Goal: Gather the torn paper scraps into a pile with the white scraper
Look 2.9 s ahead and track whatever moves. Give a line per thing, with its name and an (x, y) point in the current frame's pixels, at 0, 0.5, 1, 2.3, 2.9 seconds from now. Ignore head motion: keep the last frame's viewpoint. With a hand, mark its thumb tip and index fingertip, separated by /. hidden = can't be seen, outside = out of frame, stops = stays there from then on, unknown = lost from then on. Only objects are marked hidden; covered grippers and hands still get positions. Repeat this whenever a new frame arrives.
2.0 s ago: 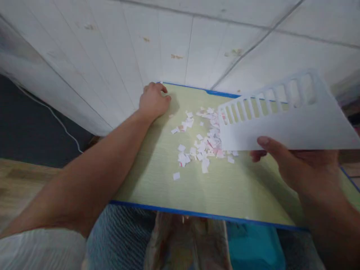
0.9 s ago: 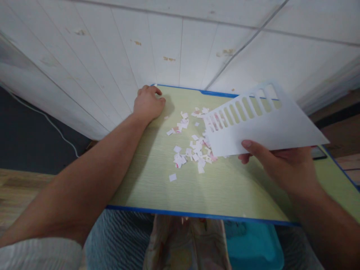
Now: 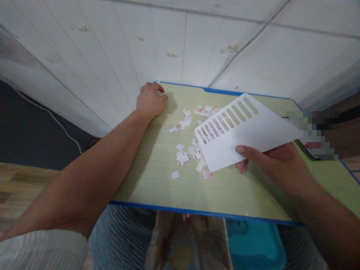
white slotted plastic scraper: (243, 133) (229, 138) (233, 130) (256, 111) (255, 112)
pink and white paper scrap: (206, 175) (192, 181) (185, 184) (195, 171) hidden
left hand: (166, 98)/(165, 92) (166, 97)/(166, 93) (164, 94)/(165, 90) (184, 169)/(192, 174) (222, 166)/(223, 166)
right hand: (232, 150)/(241, 159) (217, 153)/(230, 167) (214, 146)/(226, 162) (240, 125)/(244, 131) (241, 124)/(242, 128)

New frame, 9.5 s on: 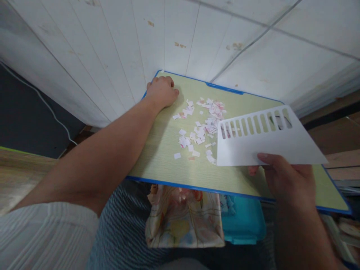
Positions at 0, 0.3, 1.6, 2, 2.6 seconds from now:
white slotted plastic scraper: hidden hidden (288, 165) (285, 152) (281, 135)

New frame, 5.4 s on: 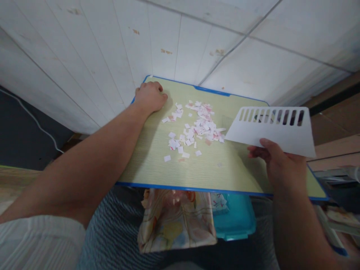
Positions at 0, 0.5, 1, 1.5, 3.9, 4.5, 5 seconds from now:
white slotted plastic scraper: (274, 130) (280, 137) (277, 139) (280, 139) hidden (274, 148) (272, 147)
white paper scrap: (222, 140) (220, 145) (222, 146) (223, 148) hidden (211, 164) (211, 164)
right hand: (259, 139)/(264, 138) (262, 146)/(269, 143) (260, 148)/(265, 147) (261, 148)/(270, 143) unknown

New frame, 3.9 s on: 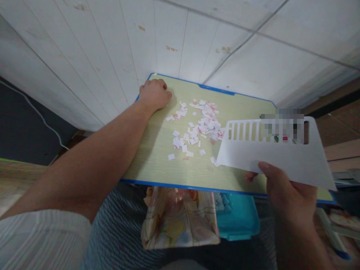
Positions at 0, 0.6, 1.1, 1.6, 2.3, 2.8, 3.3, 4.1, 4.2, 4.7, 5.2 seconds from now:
white slotted plastic scraper: hidden (281, 149) (279, 147) (277, 146) (272, 154) (269, 160) (264, 158) (231, 125) (230, 125) (248, 139) (257, 150)
white paper scrap: hidden (215, 163) (215, 163) (215, 163) (223, 172) (229, 178) hidden hidden hidden hidden hidden
left hand: (170, 92)/(166, 88) (172, 92)/(167, 84) (172, 92)/(167, 88) (171, 93)/(167, 87) (171, 92)/(167, 88) (160, 104)/(158, 98) (145, 129)/(144, 122) stops

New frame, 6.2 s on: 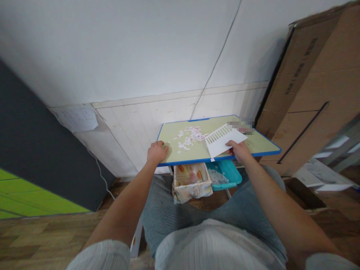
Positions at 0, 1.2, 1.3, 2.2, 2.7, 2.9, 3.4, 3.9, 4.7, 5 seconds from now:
white slotted plastic scraper: (223, 139) (208, 138) (211, 139) (219, 139) (224, 136) (224, 135) (225, 134) (226, 133) (222, 137) (222, 138)
right hand: (225, 144)/(228, 143) (207, 143)/(209, 144) (211, 144)/(213, 144) (222, 143)/(223, 141) (224, 140)/(227, 138) (224, 139)/(227, 137) (224, 140)/(227, 137) (224, 134)/(224, 137) (224, 141)/(227, 138) (224, 142)/(226, 138)

